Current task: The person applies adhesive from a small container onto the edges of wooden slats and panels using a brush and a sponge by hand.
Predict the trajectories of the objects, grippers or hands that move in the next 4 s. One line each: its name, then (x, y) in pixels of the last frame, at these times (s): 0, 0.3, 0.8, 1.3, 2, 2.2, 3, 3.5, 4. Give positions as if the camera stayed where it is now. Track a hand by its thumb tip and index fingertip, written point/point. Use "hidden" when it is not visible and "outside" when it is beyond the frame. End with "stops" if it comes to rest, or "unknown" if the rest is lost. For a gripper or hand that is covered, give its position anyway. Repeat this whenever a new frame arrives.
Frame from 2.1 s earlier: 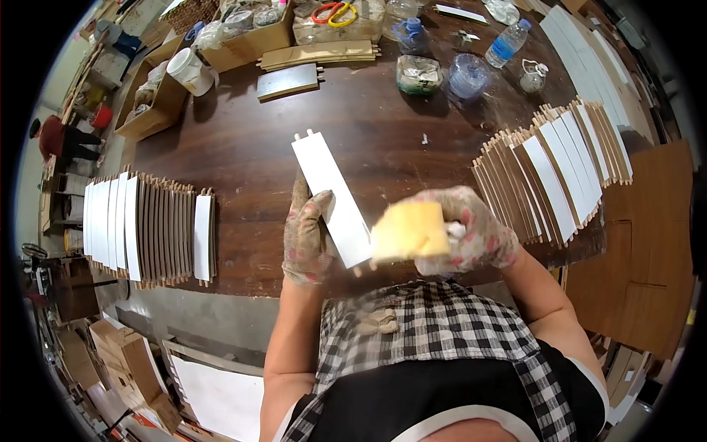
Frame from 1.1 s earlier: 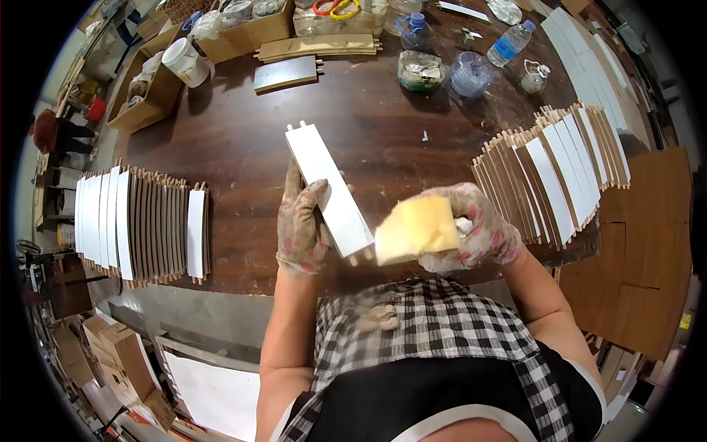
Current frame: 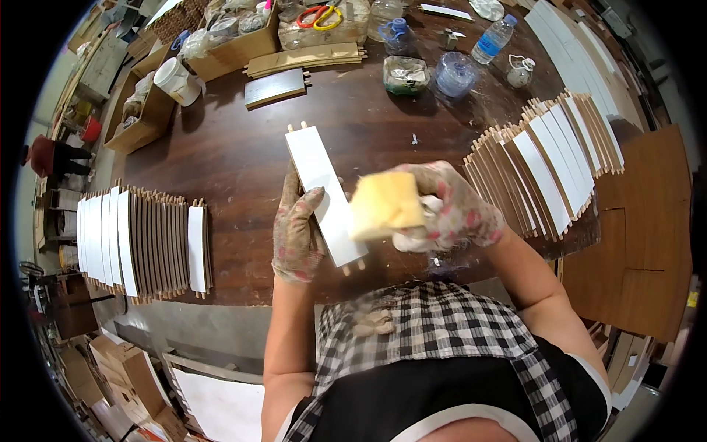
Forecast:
yellow sponge: (386, 206) (406, 244) (404, 229) (397, 264) (392, 109) (384, 146) (428, 234) (420, 233) (397, 217)
white rag: (418, 227) (448, 235) (444, 244) (439, 259) (408, 171) (404, 202) (439, 278) (430, 275) (415, 247)
white doweled slats: (326, 197) (309, 194) (309, 198) (312, 208) (339, 227) (336, 221) (311, 188) (297, 157) (286, 86)
left hand: (319, 190)/(305, 155) (300, 189)/(291, 161) (302, 197)/(291, 165) (302, 204)/(296, 172) (331, 229)/(329, 183) (323, 221)/(318, 179) (297, 176)/(303, 157) (293, 151)/(289, 136) (273, 86)/(280, 77)
right hand: (399, 239)/(376, 198) (419, 274)/(393, 232) (419, 268)/(393, 223) (412, 291)/(381, 245) (393, 140)/(392, 99) (391, 182)/(388, 136) (435, 263)/(434, 216) (419, 257)/(426, 223) (401, 243)/(402, 203)

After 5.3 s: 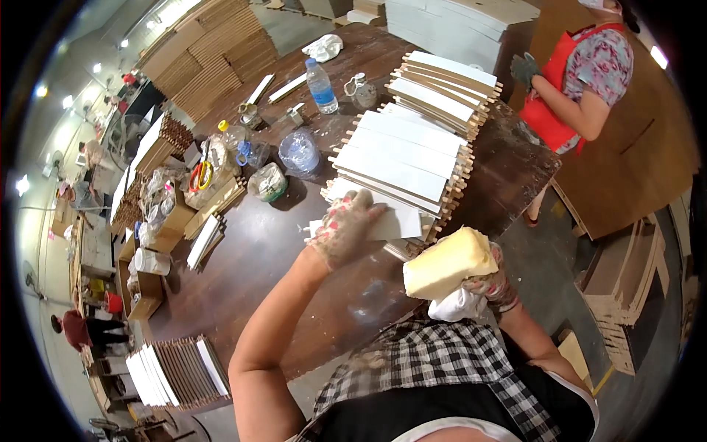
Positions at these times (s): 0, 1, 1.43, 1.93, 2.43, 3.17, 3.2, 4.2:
yellow sponge: (449, 263) (295, 323) (306, 299) (306, 264) (269, 267) (275, 300) (270, 293) (285, 308)
white rag: (456, 305) (318, 345) (328, 323) (331, 300) (295, 302) (300, 313) (294, 312) (306, 329)
white doweled slats: (373, 224) (258, 325) (254, 311) (278, 324) (272, 323) (283, 331) (282, 332) (264, 311)
left hand: (377, 243)/(384, 208) (230, 312)/(242, 299) (229, 297)/(242, 286) (244, 313)/(260, 293) (247, 312)/(259, 294) (267, 322)/(266, 302) (267, 322)/(265, 302) (242, 303)/(246, 286)
right hand: (452, 271)/(447, 252) (312, 343)/(290, 308) (317, 320)/(298, 288) (329, 255)/(311, 250) (282, 288)/(271, 254) (291, 319)/(267, 290) (286, 312)/(263, 284) (299, 323)/(280, 294)

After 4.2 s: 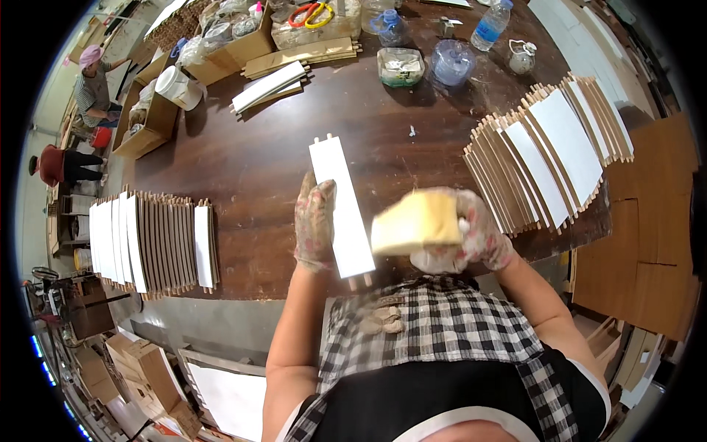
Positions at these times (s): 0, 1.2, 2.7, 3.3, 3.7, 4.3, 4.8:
yellow sponge: (416, 222) (420, 127) (442, 162) (420, 221) (411, 225) (402, 180) (388, 173)
white rag: (436, 261) (440, 181) (461, 222) (451, 262) (448, 259) (422, 224) (410, 216)
white doweled slats: (342, 207) (362, 225) (317, 184) (380, 227) (378, 213) (350, 199) (339, 203)
left hand: (321, 184)/(328, 164) (339, 194)/(362, 176) (301, 195)/(293, 166) (349, 229)/(374, 226) (367, 215)/(379, 197) (341, 202)/(334, 174) (332, 207)/(324, 180)
right hand: (432, 250)/(414, 201) (426, 146)/(429, 108) (475, 163)/(440, 157) (442, 216)/(402, 207) (433, 222)/(396, 199) (410, 216)/(404, 163) (389, 210)/(387, 166)

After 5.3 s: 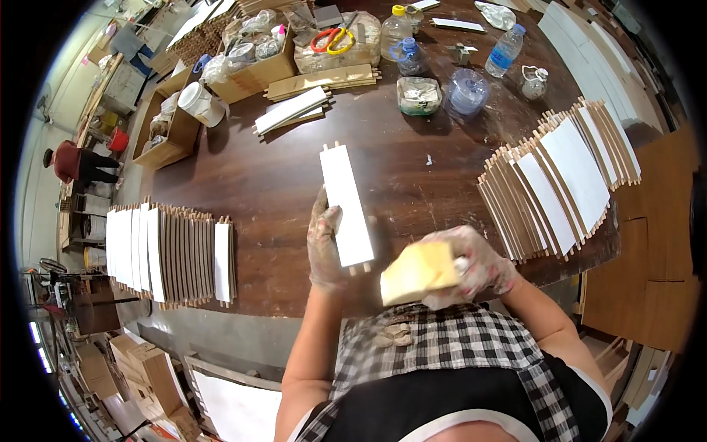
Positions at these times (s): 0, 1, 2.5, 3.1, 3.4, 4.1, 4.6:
yellow sponge: (419, 273) (353, 168) (345, 176) (411, 157) (420, 194) (428, 225) (530, 280)
white rag: (451, 290) hidden (366, 219) (417, 220) (430, 246) (437, 277) (520, 323)
white doweled slats: (347, 206) (387, 235) (379, 249) (294, 223) (222, 253) (225, 260) (225, 260)
left hand: (335, 208)/(338, 182) (362, 232)/(384, 217) (355, 232)/(381, 227) (301, 234)/(290, 214) (232, 274)/(215, 247) (258, 233)/(252, 224) (528, 223)/(555, 208)
right hand: (434, 292)/(413, 244) (357, 200)/(355, 147) (352, 204)/(350, 153) (428, 200)/(417, 177) (430, 208)/(427, 188) (452, 237)/(435, 220) (537, 307)/(527, 267)

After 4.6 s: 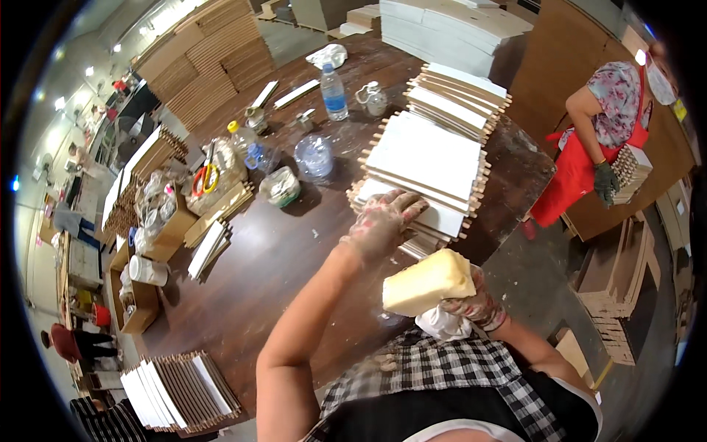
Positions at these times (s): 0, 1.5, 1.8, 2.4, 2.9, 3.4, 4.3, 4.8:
yellow sponge: (429, 283) (270, 291) (277, 308) (302, 321) (292, 330) (294, 346) (221, 211) (242, 274)
white rag: (444, 323) (300, 311) (305, 327) (336, 339) (323, 328) (320, 335) (247, 249) (272, 275)
white doweled slats: (411, 210) (278, 333) (270, 322) (262, 323) (245, 324) (245, 323) (282, 316) (282, 318)
left hand: (411, 233)/(425, 203) (260, 324)/(255, 309) (251, 314)/(245, 300) (243, 316)/(243, 302) (221, 324)/(230, 312) (219, 323)/(226, 307) (254, 305)/(281, 295) (260, 308)/(273, 295)
right hand: (445, 303)/(426, 272) (292, 319)/(267, 285) (303, 330)/(272, 307) (320, 336)/(295, 307) (309, 346)/(279, 313) (314, 362)/(276, 333) (233, 245)/(221, 209) (256, 284)/(230, 256)

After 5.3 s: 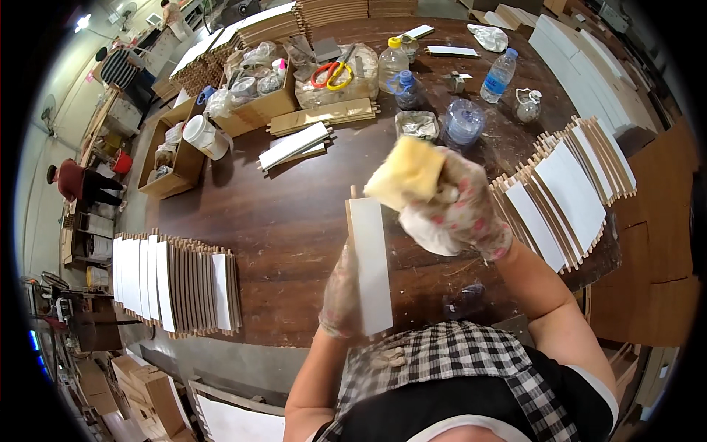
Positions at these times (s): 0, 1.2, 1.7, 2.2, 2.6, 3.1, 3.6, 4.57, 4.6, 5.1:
yellow sponge: (404, 173) (409, 193) (427, 167) (393, 106) (383, 159) (440, 198) (457, 210) (406, 292) (407, 283) (409, 194)
white rag: (429, 230) (431, 257) (436, 235) (398, 174) (392, 214) (443, 258) (466, 270) (429, 323) (429, 318) (425, 249)
white doweled slats: (370, 266) (365, 273) (364, 268) (379, 274) (389, 275) (356, 261) (327, 254) (339, 251) (341, 251) (357, 270)
left hand: (368, 256)/(366, 228) (340, 260)/(369, 242) (343, 254)/(369, 239) (363, 256)/(382, 241) (371, 256)/(391, 241) (338, 252)/(348, 243) (334, 266)/(337, 257) (339, 258)/(323, 227) (341, 258)/(325, 227) (355, 286)/(337, 241)
right hand: (406, 202)/(408, 161) (413, 216)/(418, 179) (427, 197)/(428, 163) (384, 138)/(407, 89) (384, 189)/(395, 147) (443, 217)/(454, 192) (474, 241)/(467, 223) (417, 308)/(405, 267) (415, 307)/(403, 266) (410, 220)/(416, 180)

